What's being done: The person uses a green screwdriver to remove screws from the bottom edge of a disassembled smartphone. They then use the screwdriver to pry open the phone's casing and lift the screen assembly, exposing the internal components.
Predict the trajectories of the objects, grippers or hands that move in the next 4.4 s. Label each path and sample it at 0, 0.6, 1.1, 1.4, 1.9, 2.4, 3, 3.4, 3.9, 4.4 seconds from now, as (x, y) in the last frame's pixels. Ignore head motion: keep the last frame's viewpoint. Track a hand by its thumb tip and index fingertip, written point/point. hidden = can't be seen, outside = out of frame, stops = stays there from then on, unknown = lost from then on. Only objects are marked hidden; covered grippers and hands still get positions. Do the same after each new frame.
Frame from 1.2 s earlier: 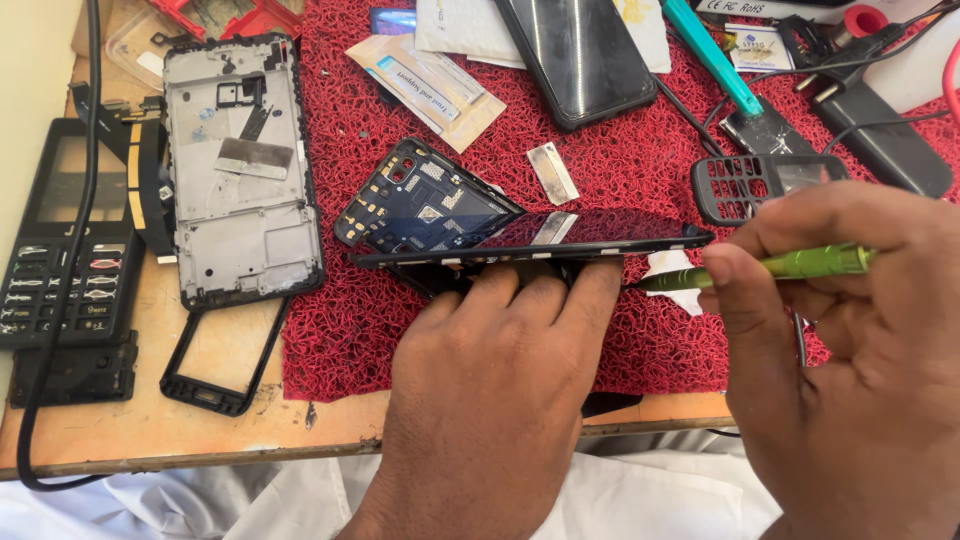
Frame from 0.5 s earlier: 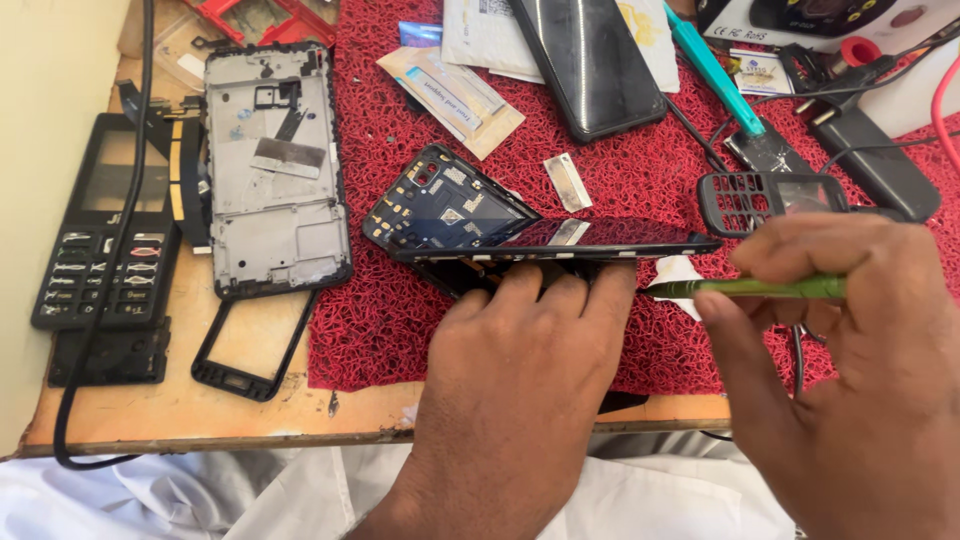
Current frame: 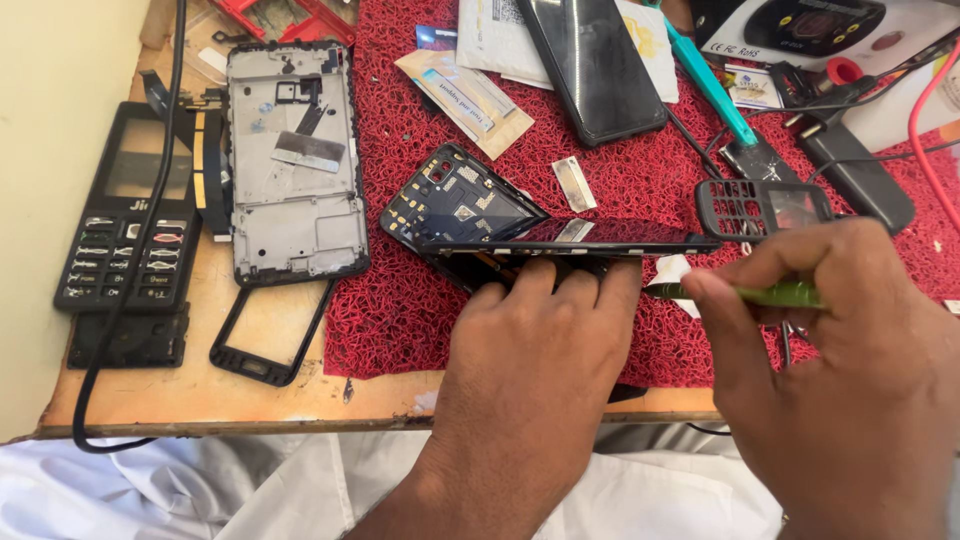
green screwdriver: (750, 294) (743, 301) (731, 292) (736, 281) (722, 273) (694, 274) (715, 260) (738, 254) (707, 268) (690, 276)
opened smartphone with black screen: (567, 243) (568, 239) (563, 241) (563, 239) (553, 245) (545, 244) (571, 241) (587, 236) (571, 242) (560, 249)
left hand: (578, 361)/(602, 280) (585, 344)/(602, 293) (582, 343)/(602, 298) (583, 338)/(599, 301) (575, 341)/(597, 299) (575, 344)/(592, 310) (615, 336)/(608, 312) (624, 327)/(617, 303) (615, 336)/(611, 312) (603, 345)/(602, 315)
right hand: (696, 282)/(759, 277) (691, 307)/(727, 284) (701, 304)/(722, 290) (705, 301)/(754, 289) (699, 302)/(728, 272) (692, 307)/(717, 278) (703, 274)/(723, 269) (736, 273)/(734, 247) (730, 293)/(729, 269) (693, 297)/(707, 267)

